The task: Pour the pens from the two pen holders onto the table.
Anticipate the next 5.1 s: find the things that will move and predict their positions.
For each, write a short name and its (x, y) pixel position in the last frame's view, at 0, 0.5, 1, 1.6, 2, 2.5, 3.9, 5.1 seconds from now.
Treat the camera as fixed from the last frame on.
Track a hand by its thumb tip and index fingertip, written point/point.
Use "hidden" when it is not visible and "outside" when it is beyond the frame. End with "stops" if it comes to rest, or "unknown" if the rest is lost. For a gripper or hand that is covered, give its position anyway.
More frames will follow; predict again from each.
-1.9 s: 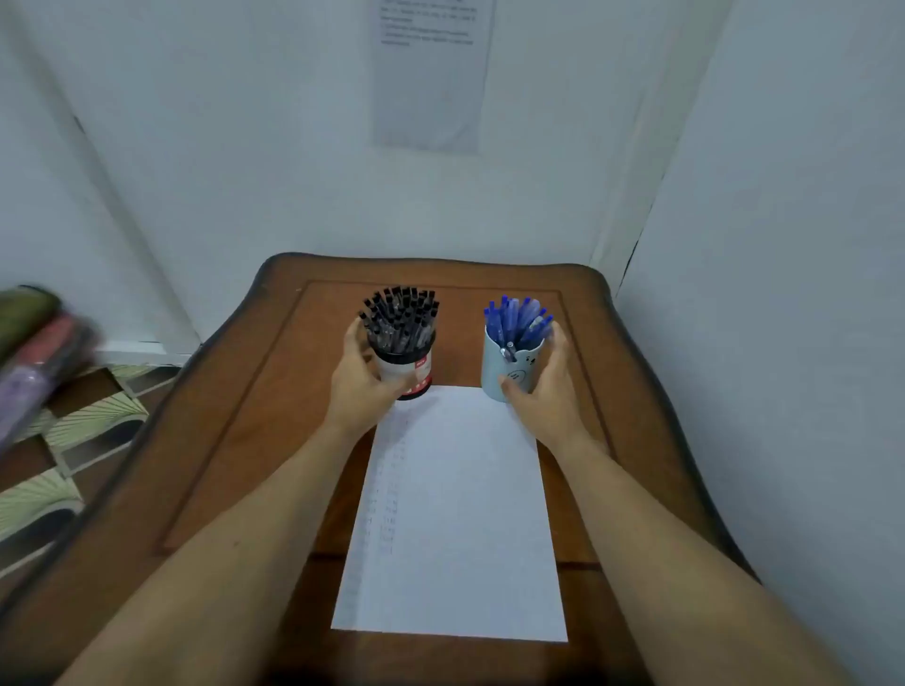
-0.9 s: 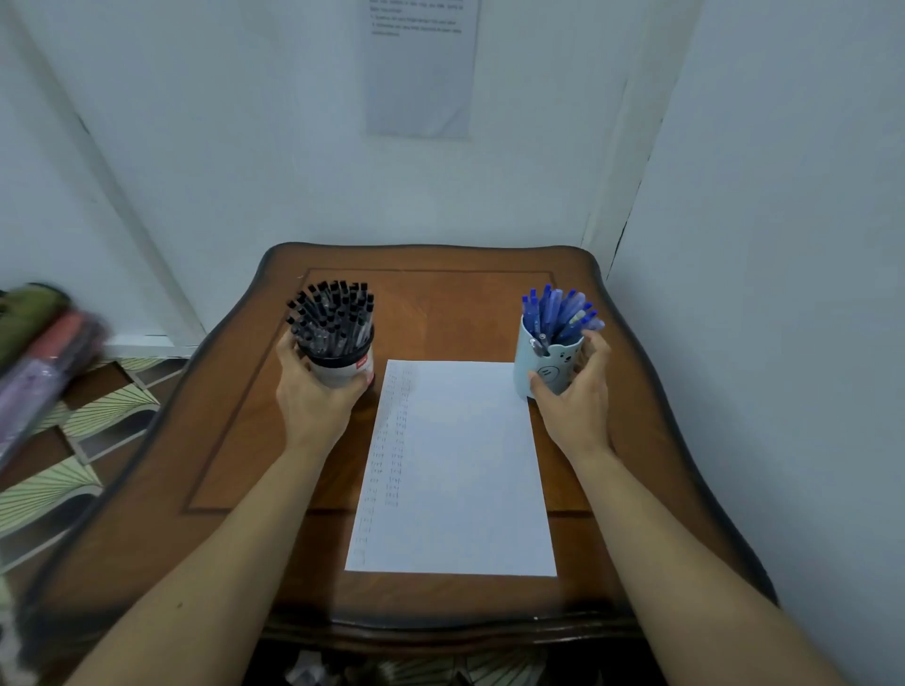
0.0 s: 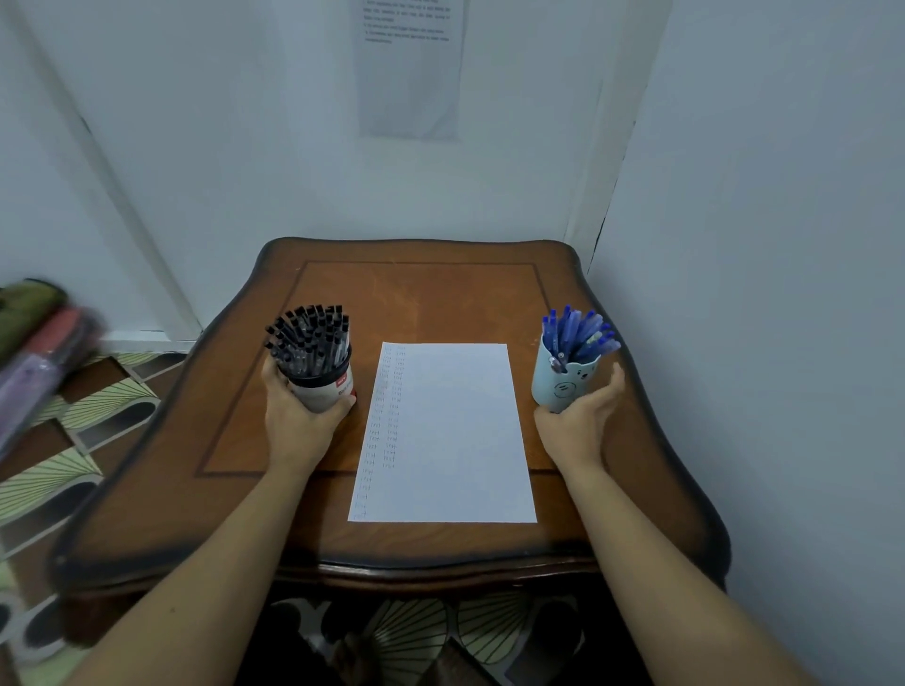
black mesh pen holder: (322, 386) (324, 384) (314, 381) (266, 369) (230, 397) (173, 409) (394, 301) (399, 310)
bunch of black pens: (310, 341) (310, 340) (342, 350) (323, 380) (337, 401) (321, 405) stops
left hand: (354, 400)/(280, 349) (354, 393)/(284, 348) (328, 407)/(306, 336) (292, 415)/(295, 353) (222, 428)/(264, 374) (179, 433)/(207, 377) (415, 317)/(359, 273) (494, 408)/(489, 377)
right hand: (535, 412)/(608, 364) (423, 433)/(432, 397) (439, 437)/(451, 400) (441, 437)/(448, 403) (442, 437)/(449, 403) (442, 437)/(448, 404) (455, 427)/(473, 386) (541, 429)/(536, 409)

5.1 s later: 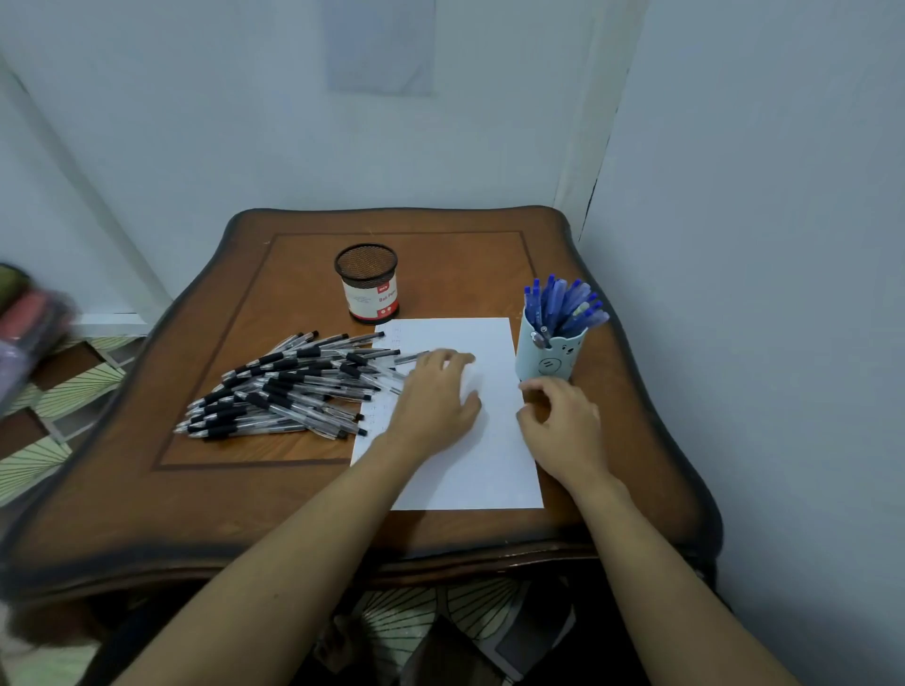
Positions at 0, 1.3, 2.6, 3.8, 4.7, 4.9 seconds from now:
light blue bear pen holder: (549, 351) (595, 366) (666, 397) (539, 315) (508, 277) (506, 277)
bunch of blue pens: (561, 307) (588, 315) (553, 387) (535, 394) stops
left hand: (475, 388)/(470, 354) (500, 411)/(481, 380) (500, 416)/(478, 385) (436, 377)/(417, 351) stops
right hand: (525, 409)/(520, 387) (570, 384)/(612, 341) (671, 451)/(647, 393) (523, 345)/(563, 301) (495, 297)/(536, 271) (503, 304)/(535, 282)

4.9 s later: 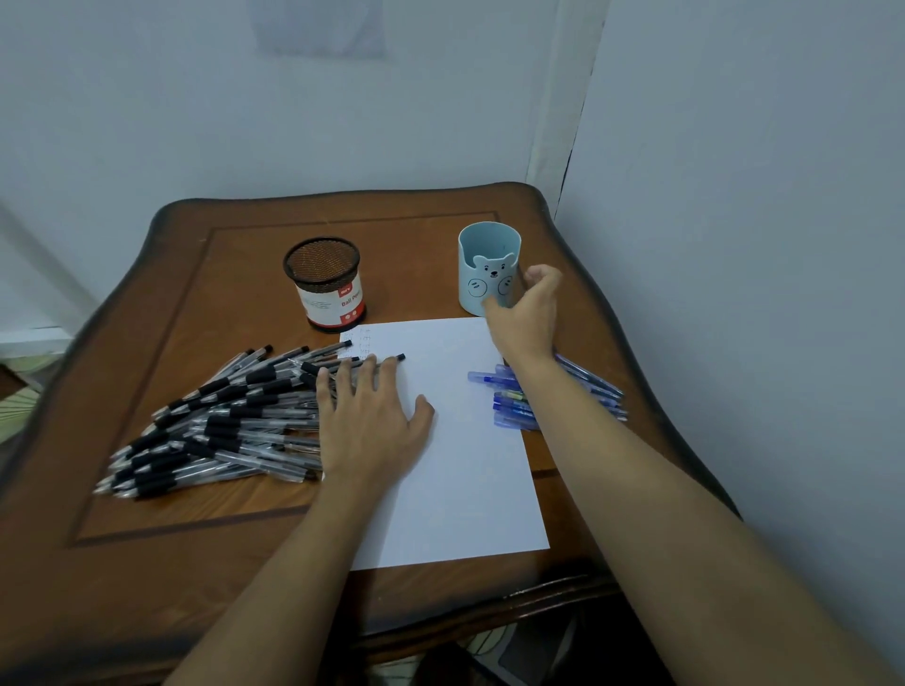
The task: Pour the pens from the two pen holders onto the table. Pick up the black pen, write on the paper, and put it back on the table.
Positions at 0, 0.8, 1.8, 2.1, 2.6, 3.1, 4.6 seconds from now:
bunch of black pens: (231, 424) (231, 424) (226, 425) (202, 432) (177, 438) (192, 444) (192, 444)
bunch of blue pens: (530, 396) (581, 380) stops
black pen with clear barrel: hidden hidden hidden hidden hidden (325, 370) (326, 424)
left hand: (418, 393)/(388, 358) (415, 393)/(389, 357) (382, 380)/(370, 341) (338, 381)/(332, 349) (303, 390)/(296, 382) (319, 373)/(323, 371) (306, 379)/(372, 391)
right hand: (486, 300)/(521, 272) (510, 373)/(529, 337) (442, 429)/(441, 383) (441, 429)/(441, 385) (440, 445)/(446, 403) (440, 447)/(441, 395) (444, 458)/(446, 408)

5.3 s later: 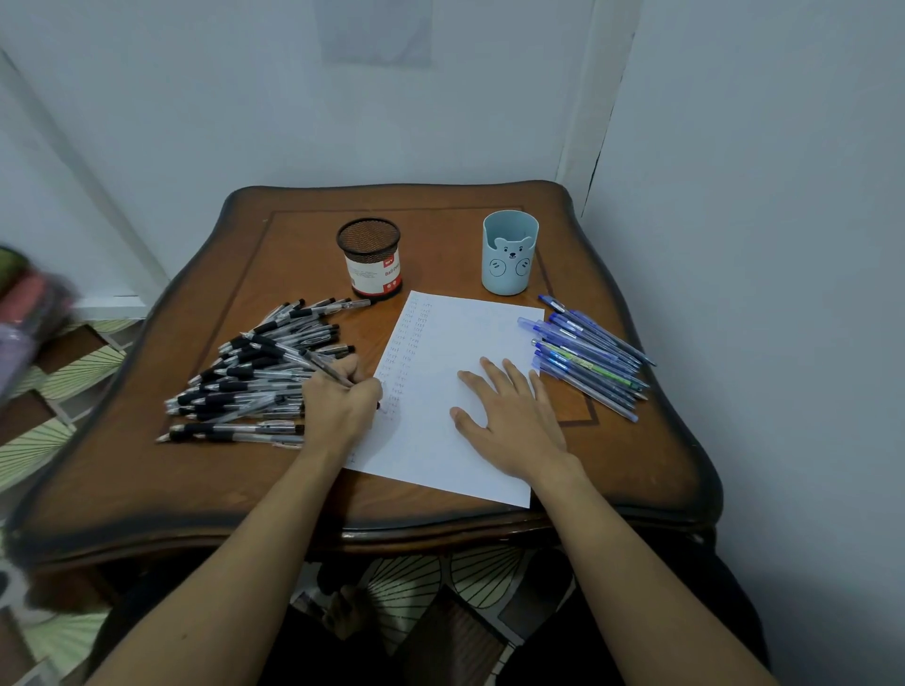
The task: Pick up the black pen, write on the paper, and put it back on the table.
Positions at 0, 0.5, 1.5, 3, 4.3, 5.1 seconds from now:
black mesh pen holder: (371, 259) (371, 259) (371, 259) (371, 259) (374, 258) (419, 260)
black pen with clear barrel: (337, 375) (340, 375) (346, 377) (363, 352) (407, 340) (407, 340)
left hand: (369, 395)/(356, 403) (362, 397)/(351, 400) (368, 396)/(357, 403) (370, 324)/(382, 341) (374, 273)/(372, 240) (409, 264)/(414, 235)

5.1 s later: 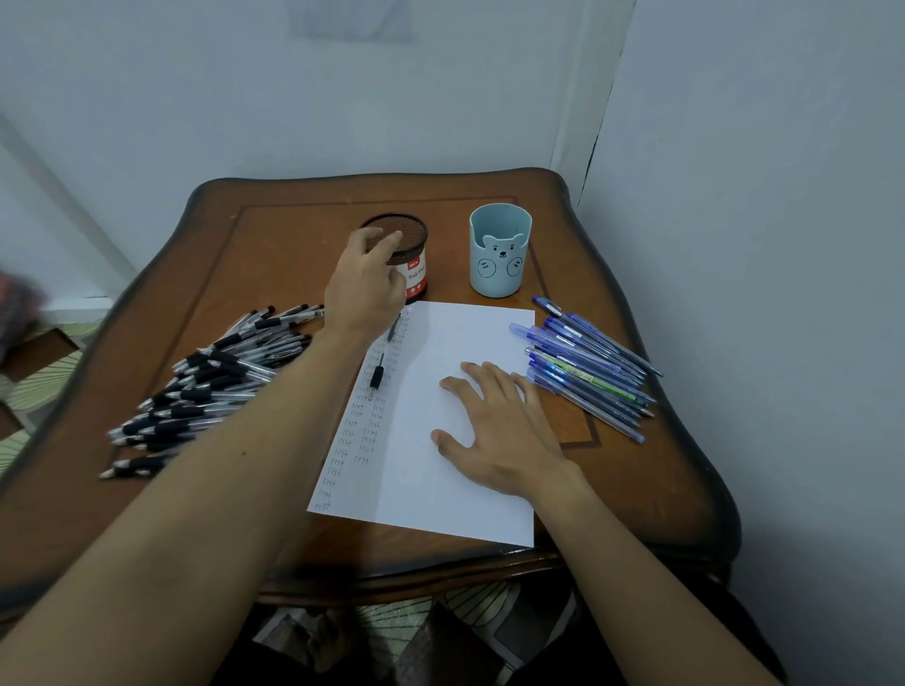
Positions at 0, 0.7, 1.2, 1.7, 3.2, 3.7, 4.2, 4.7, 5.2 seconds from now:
black pen with clear barrel: (385, 354) (359, 319) (364, 301) (359, 307) stops
black pen with clear barrel: hidden hidden hidden hidden (337, 344) (318, 408) (292, 419) stops
left hand: (387, 267)/(392, 233) (365, 318)/(351, 336) (362, 282)/(346, 294) (332, 313)/(329, 307) (376, 317)/(380, 349) (323, 366)/(366, 400) (333, 422)/(323, 440) (316, 431)/(296, 447) (319, 434)/(300, 445)

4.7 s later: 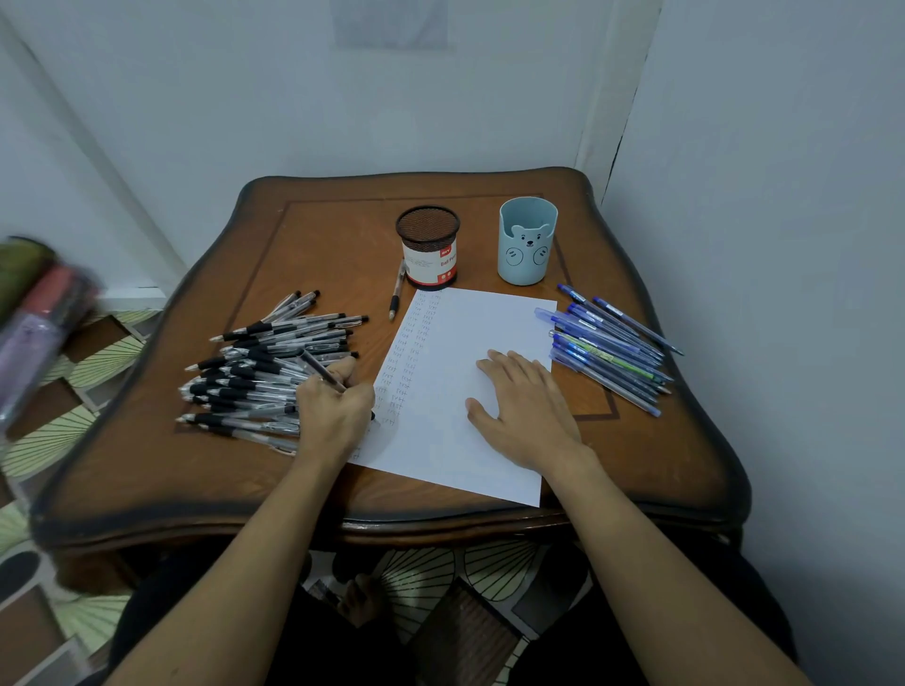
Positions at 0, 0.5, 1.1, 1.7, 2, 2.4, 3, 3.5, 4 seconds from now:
black pen with clear barrel: (335, 380) (337, 383) (344, 382) (342, 384) (340, 375) (369, 334) (378, 269) (397, 277) (389, 287)
left hand: (360, 396)/(344, 407) (363, 399)/(348, 405) (368, 398)/(354, 407) (371, 398)/(351, 408) (375, 367)/(386, 368) (373, 301)/(393, 322) (371, 272)/(374, 290) (389, 288)/(396, 298) (353, 321)/(348, 323)

